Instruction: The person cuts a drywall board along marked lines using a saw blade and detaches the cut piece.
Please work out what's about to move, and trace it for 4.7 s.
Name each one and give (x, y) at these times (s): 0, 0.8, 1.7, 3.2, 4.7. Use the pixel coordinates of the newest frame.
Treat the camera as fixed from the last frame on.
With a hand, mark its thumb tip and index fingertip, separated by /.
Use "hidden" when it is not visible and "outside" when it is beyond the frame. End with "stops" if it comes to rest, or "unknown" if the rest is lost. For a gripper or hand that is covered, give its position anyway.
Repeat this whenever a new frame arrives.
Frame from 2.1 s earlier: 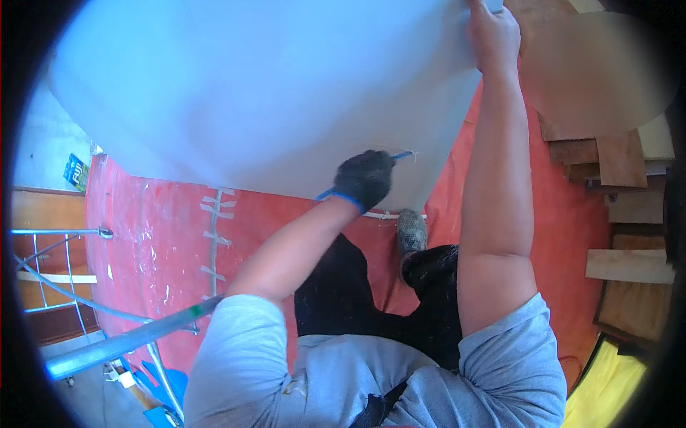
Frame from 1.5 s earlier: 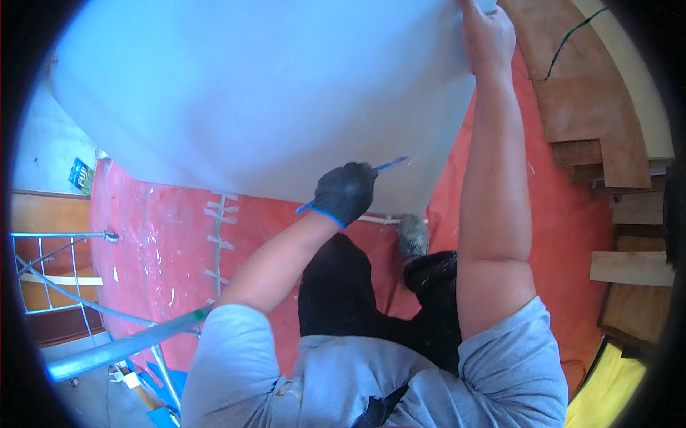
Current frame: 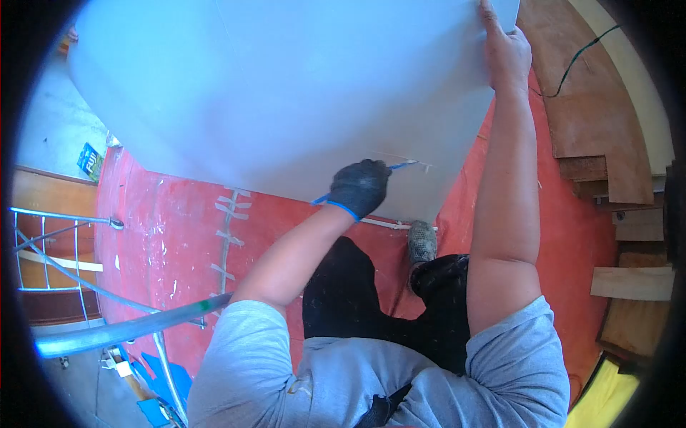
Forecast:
blue saw blade: (388, 168) (386, 172) (382, 170) (381, 162) (364, 166)
left hand: (381, 177)/(379, 177) (384, 179)/(379, 180) (379, 176)/(378, 175) (375, 171)/(372, 170) (361, 174)/(358, 174)

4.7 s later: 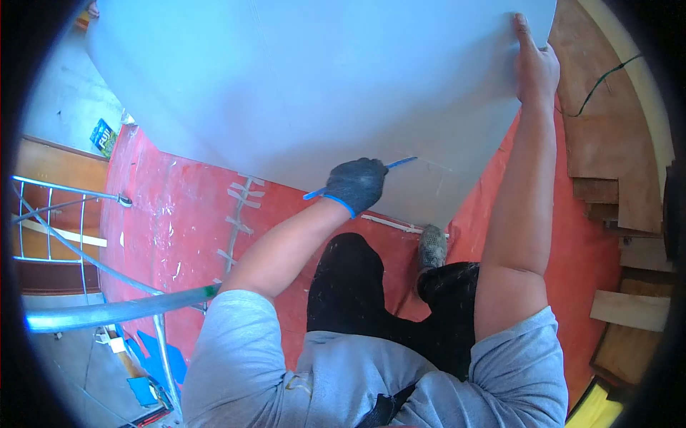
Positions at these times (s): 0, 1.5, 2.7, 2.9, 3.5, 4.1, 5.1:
blue saw blade: (386, 167) (373, 162) (367, 161) (364, 158) (364, 159) (358, 160) (355, 154)
left hand: (382, 174)/(379, 174) (371, 167)/(366, 169) (357, 170)/(352, 172) (357, 161)/(352, 164) (361, 163)/(357, 164) (355, 166)/(354, 165) (344, 165)/(341, 166)

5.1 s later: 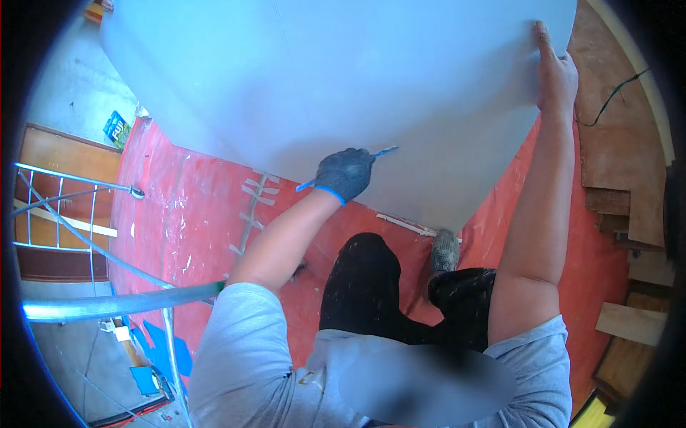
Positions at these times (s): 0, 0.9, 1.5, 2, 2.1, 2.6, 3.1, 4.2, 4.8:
left hand: (362, 166)/(359, 168) (364, 158)/(360, 160) (366, 164)/(366, 162) (374, 157)/(368, 162) (376, 156)/(369, 161) (376, 164)/(373, 163) (371, 172)/(374, 168) (374, 170)/(374, 166) (367, 164)/(364, 165)
right hand: (538, 23)/(546, 44) (539, 26)/(545, 46) (536, 26)/(542, 44) (543, 32)/(544, 48) (544, 36)/(542, 49) (545, 43)/(541, 51) (501, 19)/(535, 14) (227, 356)/(242, 334) (521, 78)/(527, 102)

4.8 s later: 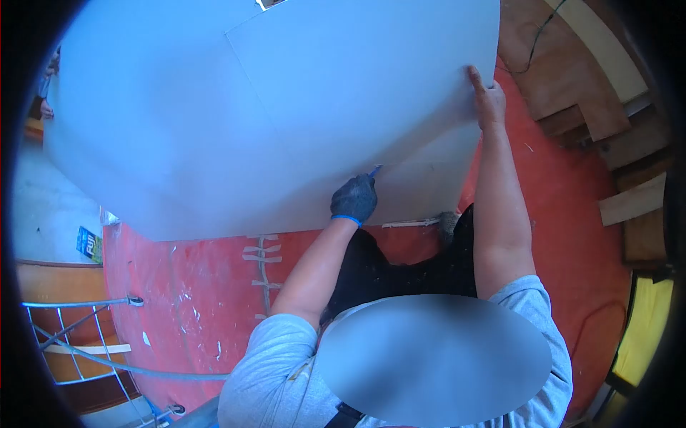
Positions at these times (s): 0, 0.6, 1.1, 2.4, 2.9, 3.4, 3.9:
blue saw blade: (372, 174) (364, 176) (364, 175) (365, 169) (351, 174) stops
left hand: (369, 185)/(365, 187) (365, 182)/(361, 183) (359, 186)/(354, 189) (360, 177)/(357, 178) (348, 183)/(345, 183) stops

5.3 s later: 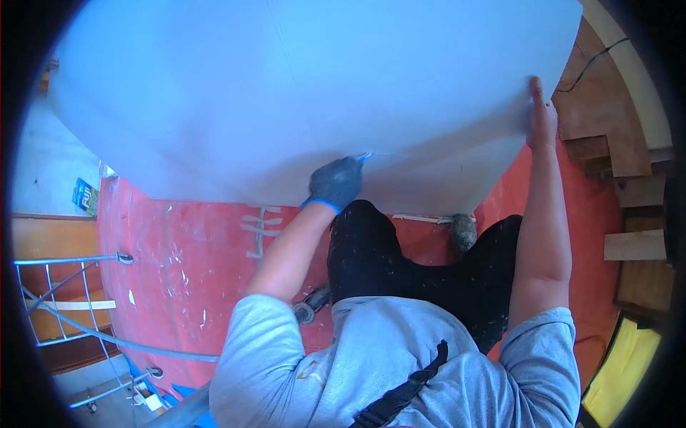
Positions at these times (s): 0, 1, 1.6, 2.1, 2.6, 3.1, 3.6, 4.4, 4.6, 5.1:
blue saw blade: (359, 159) (346, 166) (340, 168) (338, 155) (339, 164) (341, 158) (342, 155) (325, 164) (325, 164) (329, 156)
left hand: (356, 167)/(352, 168) (341, 174)/(336, 175) (336, 174)/(334, 176) (332, 163)/(328, 166) (334, 173)/(331, 175) (336, 167)/(333, 169) (335, 164)/(332, 167) (322, 173)/(317, 177) (320, 176)/(314, 182) (323, 164)/(323, 164)

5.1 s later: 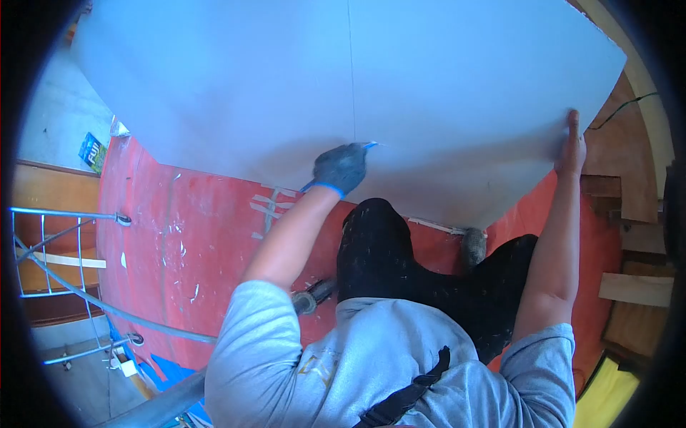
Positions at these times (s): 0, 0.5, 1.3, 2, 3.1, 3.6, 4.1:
blue saw blade: (364, 148) (351, 154) (354, 145) (348, 153) (352, 142) (346, 143) (351, 142)
left hand: (358, 154)/(356, 155) (347, 160)/(343, 161) (347, 155)/(341, 159) (341, 162)/(339, 166) (345, 151)/(340, 153) (339, 154)/(334, 157) (341, 153)/(336, 158)

